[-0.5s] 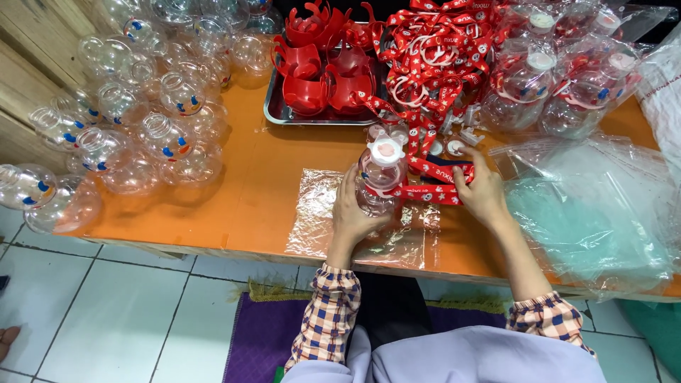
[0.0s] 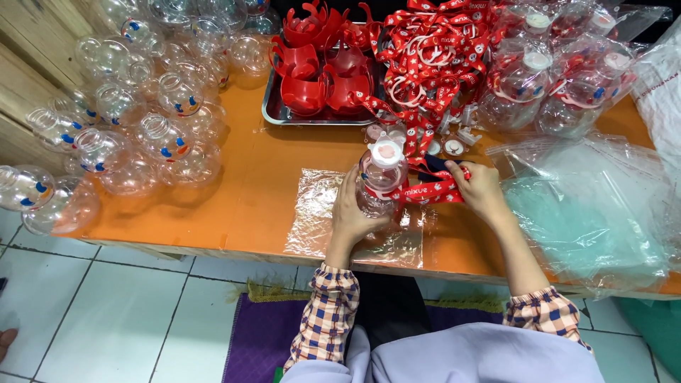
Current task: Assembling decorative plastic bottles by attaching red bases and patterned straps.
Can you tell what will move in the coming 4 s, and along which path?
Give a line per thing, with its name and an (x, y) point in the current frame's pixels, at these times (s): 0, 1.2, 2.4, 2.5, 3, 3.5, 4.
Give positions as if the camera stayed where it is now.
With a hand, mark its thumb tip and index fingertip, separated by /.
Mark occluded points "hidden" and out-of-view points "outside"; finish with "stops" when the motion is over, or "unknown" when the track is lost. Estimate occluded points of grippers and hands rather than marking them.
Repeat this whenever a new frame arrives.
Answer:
right hand: (450, 164)/(458, 183) (428, 170)/(433, 183) (479, 185)/(474, 166) (473, 187)/(472, 165) (450, 196)/(462, 197) (450, 211)/(466, 203) (450, 194)/(443, 188)

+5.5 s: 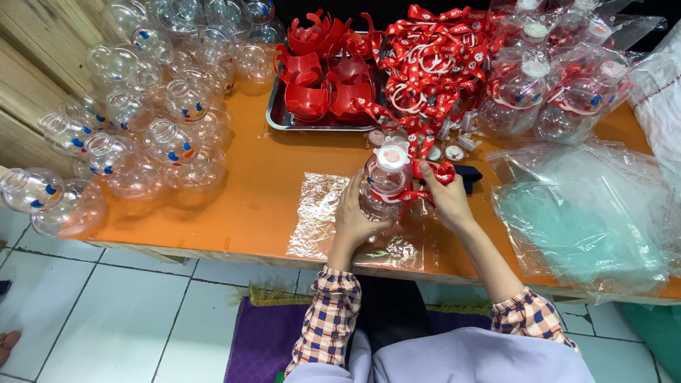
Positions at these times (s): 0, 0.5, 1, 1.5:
right hand: (427, 167)/(425, 172) (431, 167)/(430, 163) (430, 166)/(424, 167) (422, 151)/(420, 168)

